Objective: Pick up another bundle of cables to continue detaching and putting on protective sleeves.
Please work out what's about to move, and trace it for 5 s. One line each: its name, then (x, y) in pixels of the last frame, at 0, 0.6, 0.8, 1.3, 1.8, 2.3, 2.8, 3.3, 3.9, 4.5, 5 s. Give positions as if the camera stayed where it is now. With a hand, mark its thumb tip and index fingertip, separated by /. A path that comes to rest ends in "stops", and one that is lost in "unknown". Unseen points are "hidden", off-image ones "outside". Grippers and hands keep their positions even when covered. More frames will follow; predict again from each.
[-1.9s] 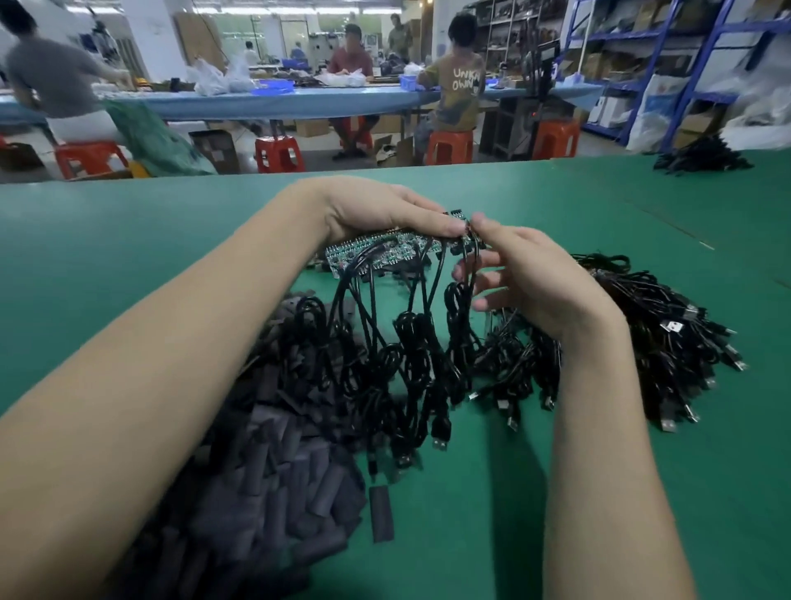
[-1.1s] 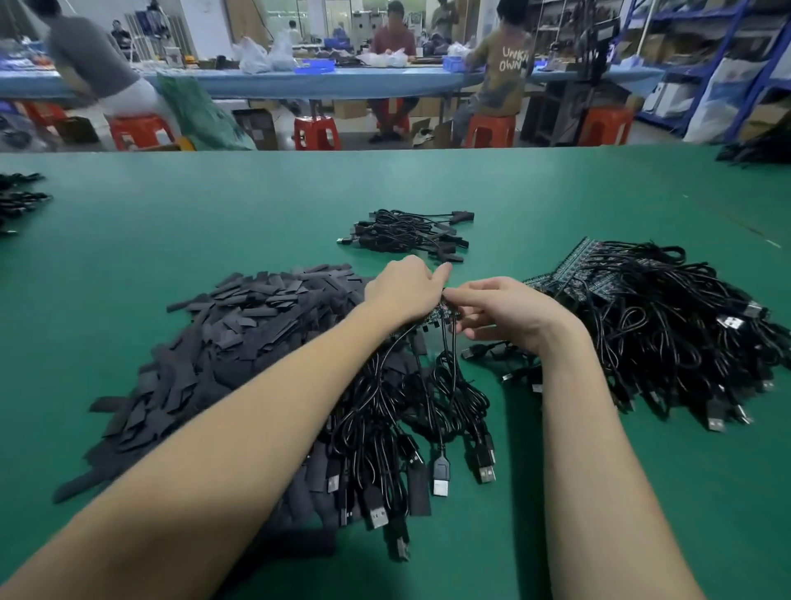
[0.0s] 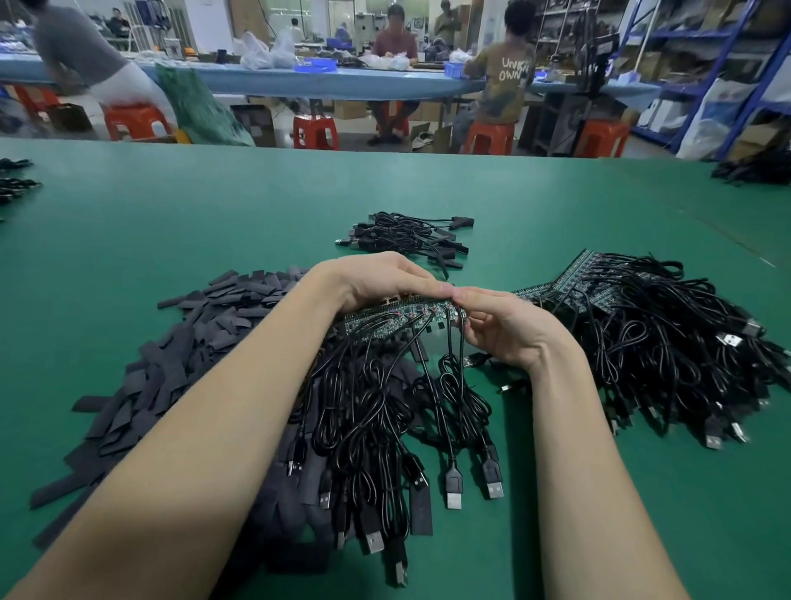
bundle of black USB cables on circuit board strip: (377, 402) (379, 409) (372, 421) stops
black USB cable with small circuit board: (470, 402) (470, 384) (470, 379) (430, 370) (406, 376) (404, 377) (406, 376) (404, 377) (398, 381) (402, 377) (405, 379)
dark grey protective sleeve: hidden hidden hidden hidden hidden (412, 266) (425, 252) (437, 242) (434, 271) (425, 270) (423, 269)
left hand: (457, 293)/(455, 303) (455, 295)/(447, 308) (458, 275)/(446, 291) (409, 277)/(407, 274) (385, 279)/(385, 274) (397, 290)/(393, 280) (400, 284)/(402, 278) (400, 287)/(407, 286) (405, 314)/(416, 303) (403, 292)/(392, 283) (406, 297)/(405, 286)
right hand: (448, 298)/(439, 294) (458, 291)/(453, 289) (480, 276)/(483, 275) (423, 229)/(412, 248) (371, 318)/(380, 320) (417, 256)/(419, 261) (426, 249)/(422, 241) (431, 243)/(434, 237) (435, 268)/(435, 257) (420, 270)/(417, 260) (423, 265)/(419, 266)

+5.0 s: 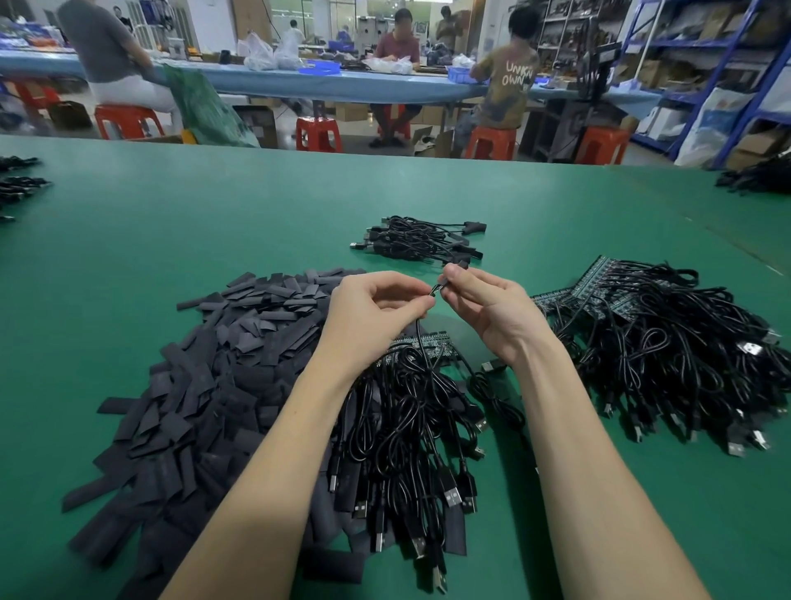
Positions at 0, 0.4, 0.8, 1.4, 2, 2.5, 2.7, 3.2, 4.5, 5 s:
dark grey protective sleeve: (450, 275) (448, 281) (442, 289) (439, 292) (431, 284) (428, 286) (428, 282) (431, 285) stops
left hand: (433, 302)/(432, 291) (435, 306)/(437, 295) (435, 312)/(436, 301) (432, 315)/(427, 305) (427, 307)/(418, 297) stops
right hand: (450, 270)/(445, 272) (444, 272)/(440, 276) (440, 282)/(435, 285) (428, 295)/(427, 297) (434, 277)/(436, 257) (429, 279)/(428, 264) stops

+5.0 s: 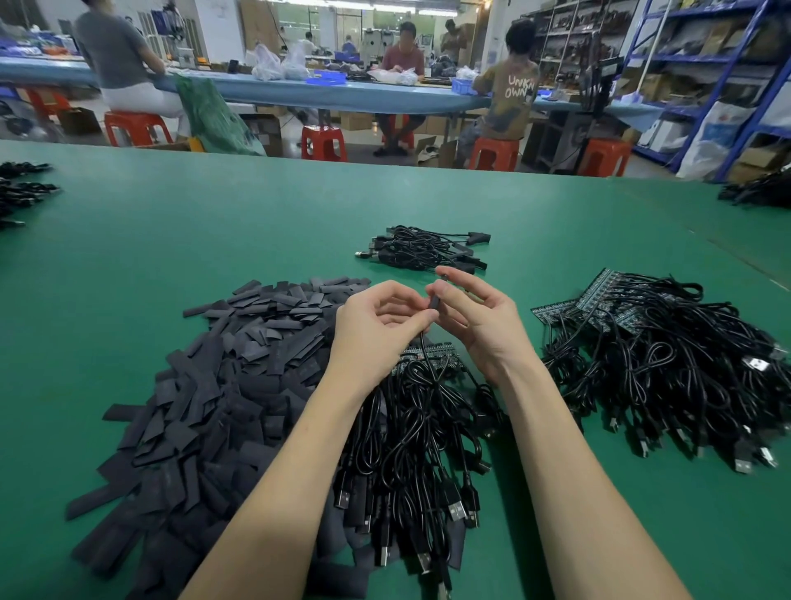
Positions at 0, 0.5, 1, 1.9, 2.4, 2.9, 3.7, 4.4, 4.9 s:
black USB cable with small circuit board: (436, 390) (436, 390) (437, 390) (436, 388) (437, 388) (438, 389) (454, 233) (439, 253) (439, 253)
dark grey protective sleeve: (436, 298) (436, 296) (437, 295) (435, 297) (435, 295) (440, 290) (464, 276) (480, 280) (480, 280)
left hand: (436, 316)/(426, 308) (436, 315)/(425, 310) (438, 314)/(428, 307) (437, 315)/(427, 306) (435, 315)/(427, 307) (438, 314)/(429, 307) (446, 250)/(448, 235) (417, 282)/(409, 273) (430, 280)/(429, 288)
right hand: (434, 288)/(435, 271) (433, 286)/(438, 269) (435, 283)/(438, 267) (434, 287)/(436, 273) (433, 284)/(436, 268) (446, 294)/(430, 299) (472, 284)/(459, 294) (453, 300)/(442, 311) (449, 310)/(444, 317)

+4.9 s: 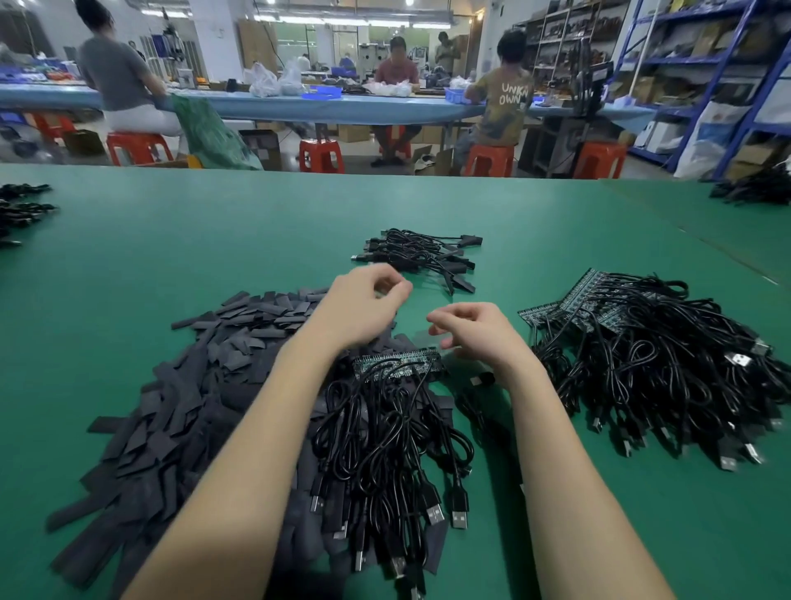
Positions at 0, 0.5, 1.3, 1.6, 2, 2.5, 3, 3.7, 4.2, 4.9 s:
black USB cable with small circuit board: (482, 421) (480, 419) (471, 412) (468, 403) (418, 375) (395, 371) (393, 380) (392, 385) (386, 386) (389, 370)
dark grey protective sleeve: hidden hidden hidden hidden hidden (386, 310) (398, 300) (415, 276) (418, 275) (436, 282)
left hand: (410, 286)/(410, 294) (426, 314)/(420, 330) (424, 331)/(423, 329) (425, 325)/(421, 319) (414, 302)/(409, 298) (374, 300)/(361, 292) (388, 312)/(380, 303) (388, 319)/(394, 315) (390, 325)/(399, 321) (400, 313)/(389, 312)
right hand: (432, 315)/(428, 322) (427, 330)/(426, 323) (424, 331)/(417, 327) (425, 318)/(420, 317) (408, 272)/(410, 272) (376, 334)/(389, 328) (393, 293)/(408, 291) (413, 278)/(408, 266) (410, 278)/(411, 266) (430, 283)/(429, 276)

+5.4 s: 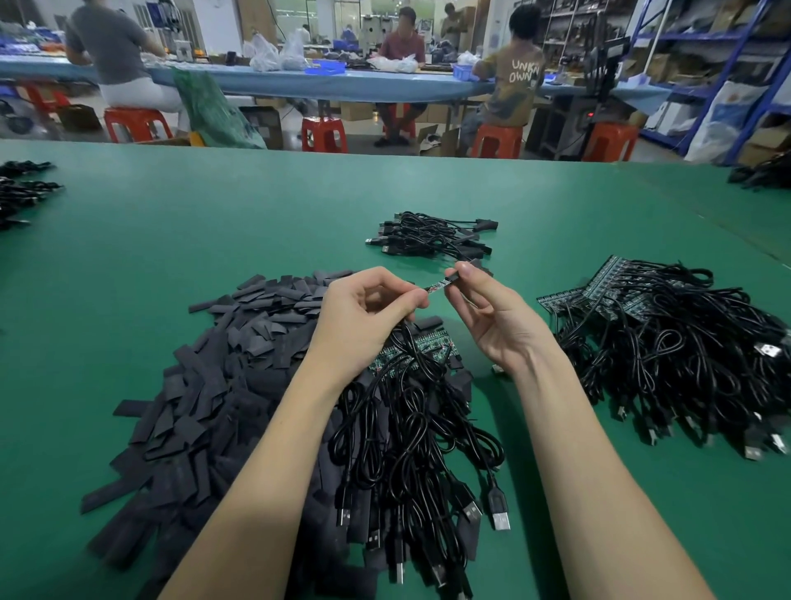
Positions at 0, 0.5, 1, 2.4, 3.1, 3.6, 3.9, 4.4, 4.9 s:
black USB cable with small circuit board: (418, 356) (417, 356) (419, 358) (422, 360) (415, 358) (419, 357) (442, 315) (450, 197) (441, 227)
dark grey protective sleeve: (462, 272) (449, 271) (446, 277) (431, 281) (423, 278) (427, 276) (469, 240) (505, 196) (489, 223)
left hand: (422, 296)/(419, 299) (420, 293)/(416, 297) (420, 297)/(422, 289) (424, 305)/(421, 296) (418, 301)/(413, 298) (423, 295)/(417, 293) (461, 317)/(438, 302) (440, 202)/(440, 193) (423, 235)/(418, 223)
right hand: (459, 268)/(458, 268) (445, 270)/(439, 267) (443, 273)/(436, 267) (428, 275)/(431, 252) (422, 278)/(422, 261) (425, 273)/(426, 259) (470, 239)/(475, 230) (507, 268)/(486, 277) (472, 273)/(457, 283)

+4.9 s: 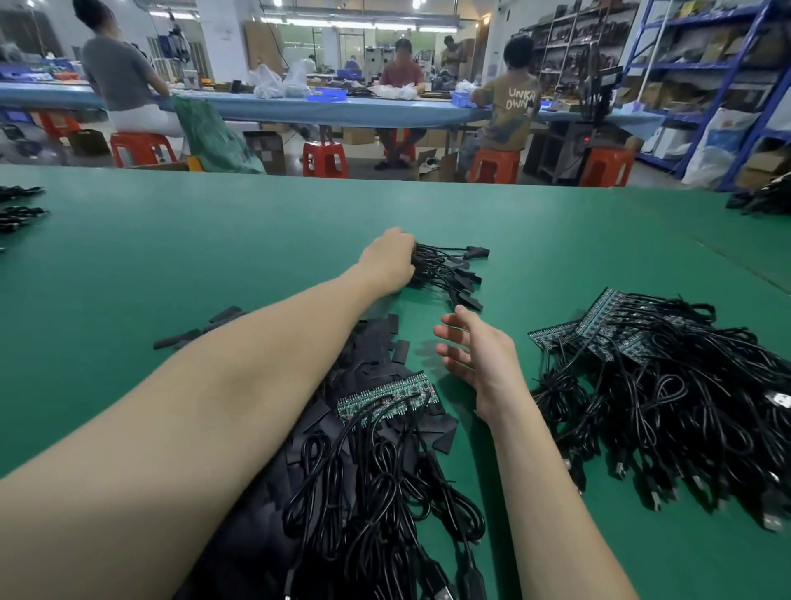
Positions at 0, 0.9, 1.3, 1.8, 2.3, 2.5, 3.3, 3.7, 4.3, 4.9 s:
bundle of black USB cables on circuit board strip: (373, 495) (374, 496) (371, 499) (368, 503) (364, 515) stops
black USB cable with small circuit board: (455, 510) (451, 503) (451, 511) (448, 514) (426, 463) (408, 448) (392, 452) stops
dark grey protective sleeve: hidden hidden hidden hidden hidden hidden hidden (387, 353) (384, 323) (399, 318)
left hand: (408, 264)/(404, 252) (414, 358)/(409, 368) (416, 367)/(417, 362) (409, 368)/(412, 365) (397, 330)/(393, 325) (423, 309)/(419, 302) (365, 308)/(365, 298) (362, 313)/(364, 306) (361, 314)/(362, 309) (379, 313)/(380, 308)
right hand: (456, 308)/(440, 318) (423, 370)/(423, 365) (426, 372)/(417, 365) (410, 368)/(401, 365) (433, 324)/(435, 320) (420, 292)/(420, 288) (366, 322)/(373, 322) (368, 347)/(370, 346) (394, 328)/(396, 330) (405, 319)/(408, 310)

